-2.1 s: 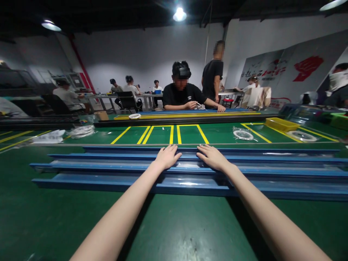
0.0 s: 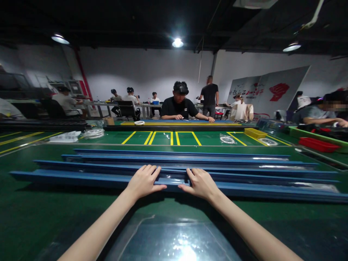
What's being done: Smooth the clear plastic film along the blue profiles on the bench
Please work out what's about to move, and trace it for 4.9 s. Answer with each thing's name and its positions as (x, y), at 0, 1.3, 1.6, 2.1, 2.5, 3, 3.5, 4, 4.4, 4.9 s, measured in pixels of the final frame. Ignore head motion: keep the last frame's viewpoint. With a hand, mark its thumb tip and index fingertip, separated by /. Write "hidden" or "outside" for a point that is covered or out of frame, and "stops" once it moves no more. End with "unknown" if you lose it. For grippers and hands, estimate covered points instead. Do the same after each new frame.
long blue channel profile: (174, 183) (160, 183) (153, 185) (137, 187) (130, 183) (126, 182) (127, 183) stops
clear plastic film sheet: (239, 239) (239, 239) (239, 239) (239, 239) (239, 239) (239, 239) (239, 239) (239, 239) (234, 246) (242, 246)
left hand: (166, 186)/(161, 168) (121, 185)/(126, 170) (147, 185)/(153, 173) (168, 177)/(166, 175) (149, 174)/(148, 173) stops
right hand: (179, 185)/(187, 172) (232, 179)/(230, 176) (220, 180)/(220, 180) (180, 179)/(184, 182) (191, 178)/(193, 178) (199, 175)/(200, 176) outside/(222, 225) (234, 249)/(230, 231) (241, 258)/(240, 251) (246, 231)/(238, 234)

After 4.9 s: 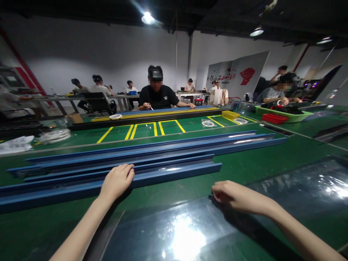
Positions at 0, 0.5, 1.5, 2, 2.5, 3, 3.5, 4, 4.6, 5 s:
long blue channel profile: (111, 185) (115, 184) (115, 184) (115, 184) (121, 183) (122, 181) (122, 183) (116, 184) (120, 183) (121, 184)
clear plastic film sheet: (226, 217) (213, 181) (190, 178) (156, 173) (152, 174) (152, 171) (150, 173) (144, 175) stops
left hand: (133, 170)/(134, 166) (149, 174)/(152, 168) (150, 184)/(148, 191) (123, 165)/(114, 167) (177, 169)/(177, 162) (162, 175)/(163, 165) (173, 171)/(173, 162) (147, 174)/(147, 164) (158, 174)/(158, 163) (159, 169)/(160, 159)
right hand: (228, 199)/(222, 203) (208, 161)/(198, 164) (207, 155)/(203, 154) (201, 153)/(199, 155) (189, 153)/(188, 153) (203, 157)/(202, 158) (182, 169)/(180, 166) (199, 161)/(196, 158) stops

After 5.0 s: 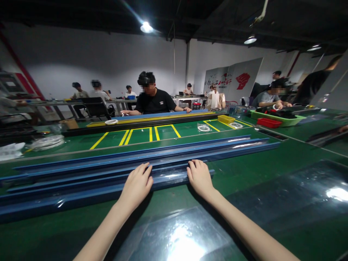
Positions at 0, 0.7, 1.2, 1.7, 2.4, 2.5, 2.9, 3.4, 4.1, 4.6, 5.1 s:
long blue channel profile: (109, 194) (107, 193) (110, 192) (116, 189) (124, 184) stops
clear plastic film sheet: (133, 185) (132, 185) (132, 184) (134, 180) (137, 177) (138, 177) (137, 180) stops
left hand: (150, 176)/(152, 166) (146, 178)/(148, 169) (171, 180)/(172, 170) (187, 179)/(185, 173) (182, 181)/(184, 173) stops
right hand: (189, 167)/(188, 164) (189, 168)/(188, 164) (186, 169)/(183, 165) (211, 155)/(212, 164) (207, 162)/(209, 165) (207, 162)/(209, 165) (208, 162)/(209, 165) (207, 162)/(210, 166) (207, 164)/(210, 168) stops

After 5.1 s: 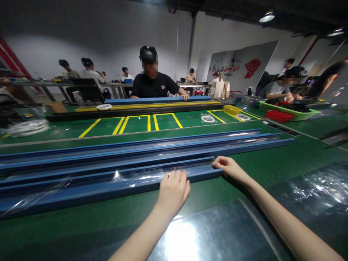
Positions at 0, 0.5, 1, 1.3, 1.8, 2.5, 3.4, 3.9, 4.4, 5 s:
long blue channel profile: (114, 186) (113, 186) (113, 186) (114, 185) (113, 185) (114, 186) (110, 187) (100, 188) (94, 190) (80, 191)
clear plastic film sheet: (130, 178) (130, 178) (130, 178) (131, 178) (130, 178) (130, 179) (129, 180) (123, 181) stops
left hand: (186, 180)/(185, 174) (186, 180)/(185, 175) (186, 179)/(182, 178) (185, 179)/(182, 178) (185, 178)/(181, 179) (186, 179)/(178, 180) (186, 178)/(182, 179) (183, 180)/(182, 179) (183, 180)/(182, 180) (157, 188)/(154, 179)
right hand: (213, 163)/(216, 167) (212, 163)/(215, 167) (212, 164)/(214, 166) (212, 164)/(214, 166) (213, 164)/(214, 166) (212, 164)/(214, 166) (212, 163)/(213, 167) (211, 160)/(214, 168) (190, 163)/(194, 171) (190, 164)/(196, 171)

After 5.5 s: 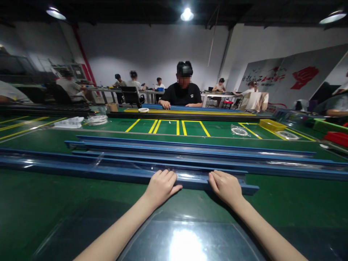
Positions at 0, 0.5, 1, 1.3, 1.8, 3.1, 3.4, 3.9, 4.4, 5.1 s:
long blue channel profile: (133, 170) (136, 171) (136, 171) (135, 172) (134, 172) (139, 172) (147, 172) (152, 173) stops
clear plastic film sheet: (166, 173) (157, 172) (156, 172) (156, 172) (155, 172) (161, 173) (171, 173) (164, 172) stops
left hand: (182, 186)/(174, 182) (181, 185)/(173, 183) (181, 185)/(173, 182) (181, 186)/(171, 182) (181, 186)/(174, 180) (180, 183)/(173, 177) (180, 183)/(174, 172) (180, 182)/(171, 180) stops
right hand: (210, 175)/(212, 182) (210, 175)/(212, 182) (209, 175)/(212, 182) (209, 175)/(212, 182) (209, 175)/(213, 183) (221, 171)/(225, 180) (237, 171)/(242, 181) (243, 172)/(247, 180) (220, 170)/(223, 177) (212, 172)/(214, 179)

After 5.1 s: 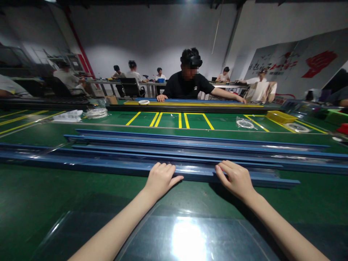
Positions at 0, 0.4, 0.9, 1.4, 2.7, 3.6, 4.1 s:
long blue channel profile: (156, 167) (155, 167) (156, 168) (155, 168) (155, 168) (156, 168) (171, 171)
clear plastic film sheet: (166, 167) (166, 167) (167, 167) (166, 167) (166, 167) (169, 167) (190, 170)
left hand: (183, 177)/(172, 175) (182, 177)/(175, 172) (181, 174)/(175, 172) (181, 174)/(173, 173) (180, 174)/(173, 175) (175, 176)/(178, 170) (182, 177)/(177, 163)
right hand: (217, 168)/(219, 175) (209, 176)/(206, 174) (209, 177)/(209, 177) (209, 175)/(211, 179) (208, 177)/(210, 179) (193, 174)/(194, 174) (228, 176)/(230, 178)

